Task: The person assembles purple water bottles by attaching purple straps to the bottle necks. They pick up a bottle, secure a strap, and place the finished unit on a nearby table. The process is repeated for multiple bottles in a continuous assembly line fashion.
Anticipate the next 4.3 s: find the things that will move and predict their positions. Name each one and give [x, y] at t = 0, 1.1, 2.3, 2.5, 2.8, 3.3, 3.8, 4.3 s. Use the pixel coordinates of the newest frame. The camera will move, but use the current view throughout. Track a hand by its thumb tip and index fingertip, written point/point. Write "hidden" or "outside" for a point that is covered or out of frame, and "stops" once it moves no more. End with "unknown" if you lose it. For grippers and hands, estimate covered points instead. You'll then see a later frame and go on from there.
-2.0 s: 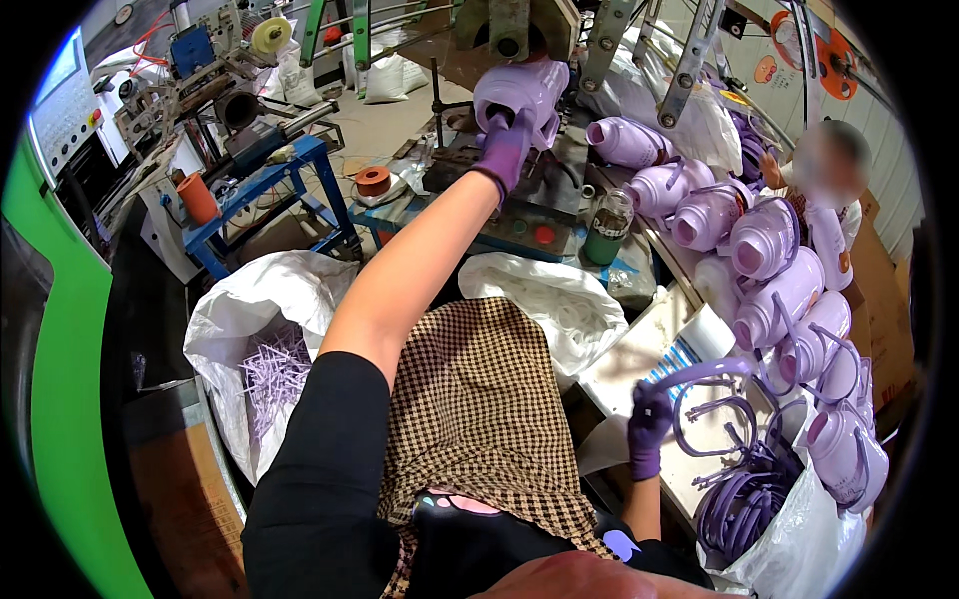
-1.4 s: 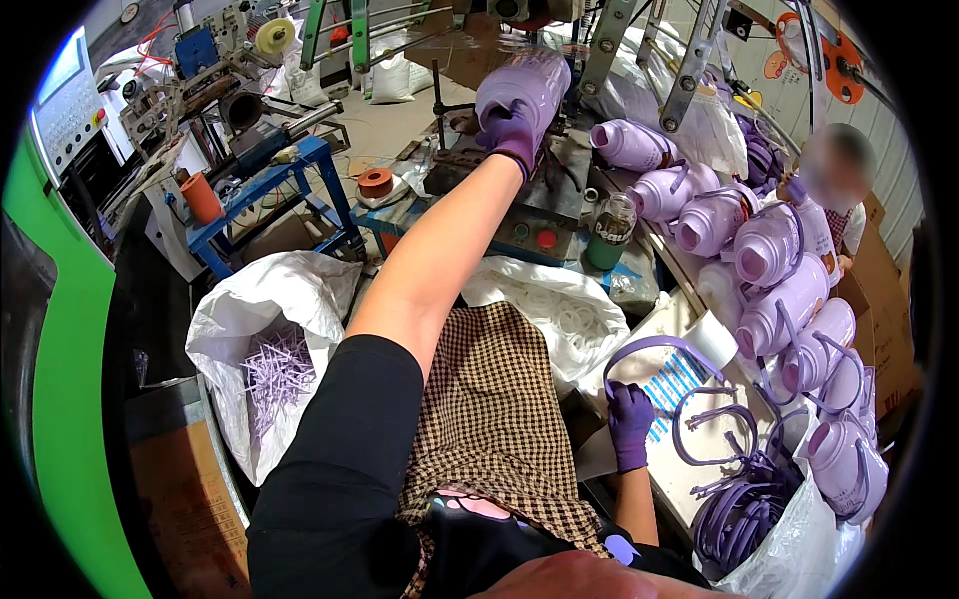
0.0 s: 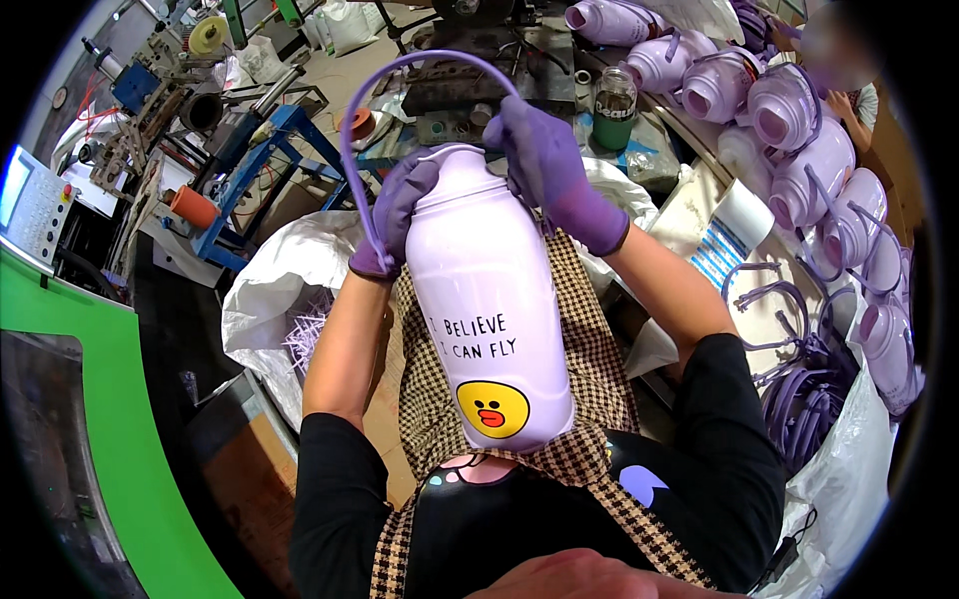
purple bottle with duck print: [487, 299] [492, 304] [808, 159] [903, 209] [877, 155] [859, 160] stops
purple carrying strap: [408, 58] [441, 79] [905, 369] [903, 297] [912, 205] [885, 211] hidden hidden
left hand: [435, 168]/[458, 158] [385, 163]/[421, 149] [410, 267]/[413, 251] [439, 258]/[443, 248] [456, 264]/[458, 253] [460, 270]/[460, 260] [483, 267]/[484, 257] [498, 263]/[497, 254]
right hand: [498, 140]/[492, 148] [563, 126]/[488, 142] [858, 291]/[855, 260] [883, 262]/[885, 247] [865, 158]/[864, 158] [842, 161]/[833, 147] [551, 233]/[548, 243] [551, 241]/[540, 237]

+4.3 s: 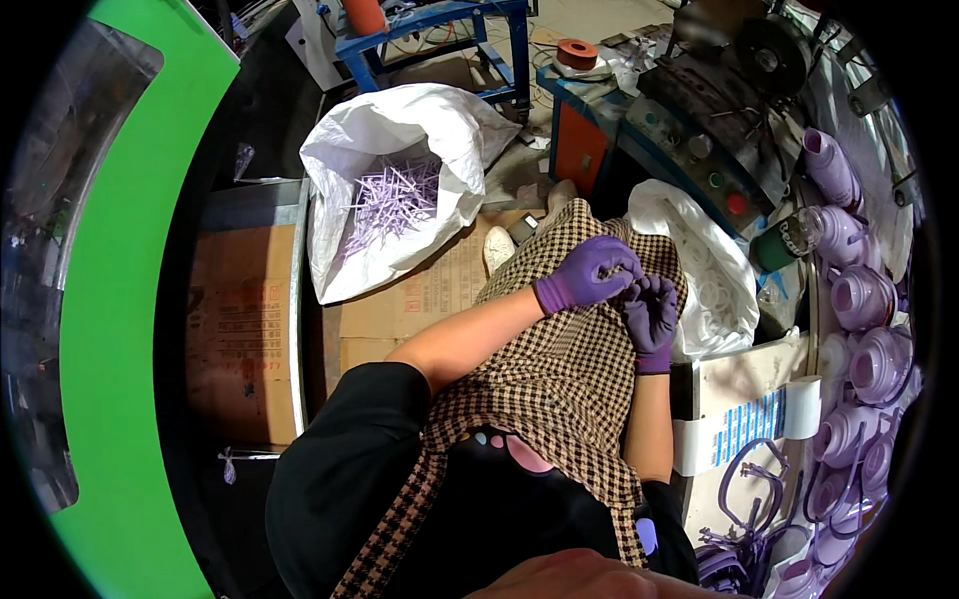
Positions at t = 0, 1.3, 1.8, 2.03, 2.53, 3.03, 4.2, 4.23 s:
left hand: [629, 279]/[634, 272] [626, 279]/[632, 271] [628, 277]/[634, 270] [628, 278]/[634, 271] [629, 278]/[635, 270] [584, 244]/[590, 237] [267, 347]/[244, 349] [264, 359]/[245, 369]
right hand: [673, 297]/[667, 285] [707, 325]/[674, 267] [677, 311]/[665, 312] [667, 312]/[667, 311] [620, 299]/[629, 289] [635, 296]/[650, 290] [672, 284]/[660, 284] [673, 284]/[661, 284]

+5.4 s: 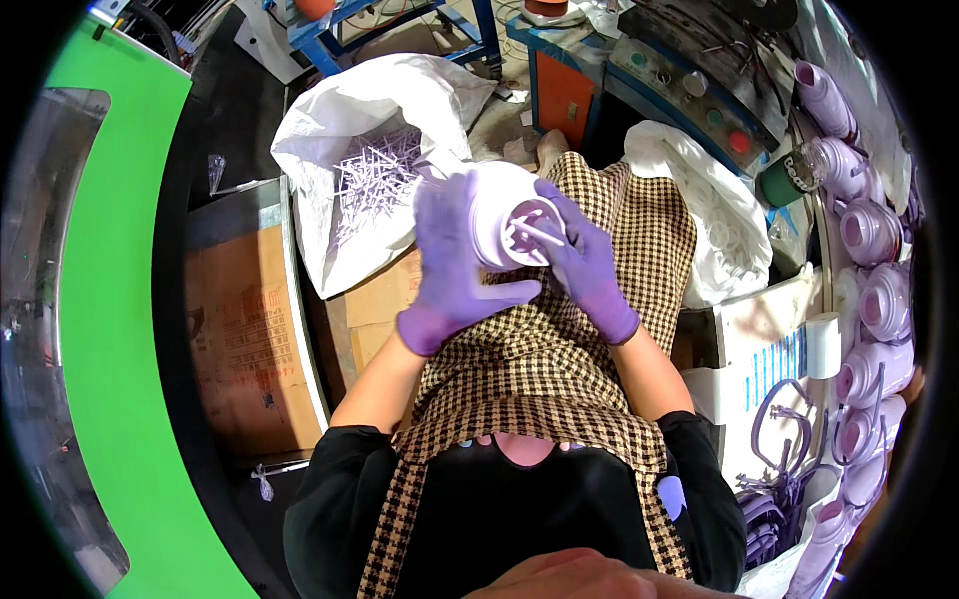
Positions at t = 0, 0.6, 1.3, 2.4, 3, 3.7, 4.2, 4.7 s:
plain purple bottle with side handle: [491, 214] [491, 208] [415, 177] [469, 219] [472, 211] [504, 203] [580, 215] [567, 210]
small white ring: hidden hidden hidden [712, 214] [520, 269] hidden hidden hidden
left hand: [517, 266]/[469, 178] [554, 250]/[541, 196] [451, 206]/[411, 164] [510, 268]/[509, 237] [534, 270]/[534, 196] [550, 271]/[546, 226] [514, 357]/[539, 365] [518, 357]/[536, 367]
right hand: [537, 228]/[538, 191] [533, 281]/[523, 254] [717, 219]/[714, 209] [706, 228]/[711, 223] [532, 270]/[526, 256] [561, 310]/[556, 280] [736, 387]/[749, 383] [742, 381]/[754, 381]

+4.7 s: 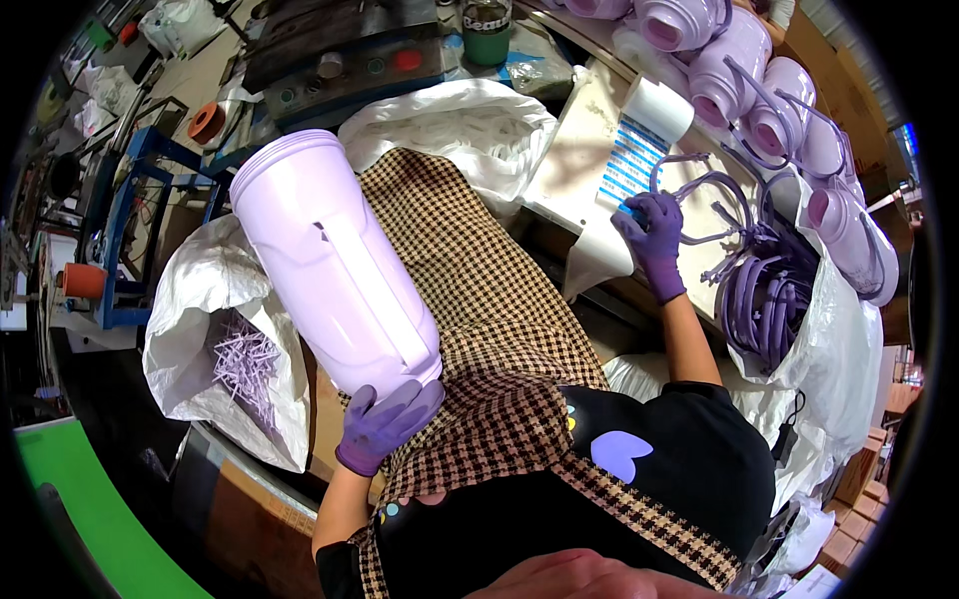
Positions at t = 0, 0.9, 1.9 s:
plain purple bottle with side handle: [336, 270] [351, 263] [193, 217]
blue and white sticker: [626, 210] [322, 184] hidden
left hand: [415, 400]/[433, 394] [389, 373]/[438, 366] [214, 355]/[162, 347]
right hand: [619, 217]/[630, 207] [320, 175]/[324, 164] [407, 233]/[401, 214]

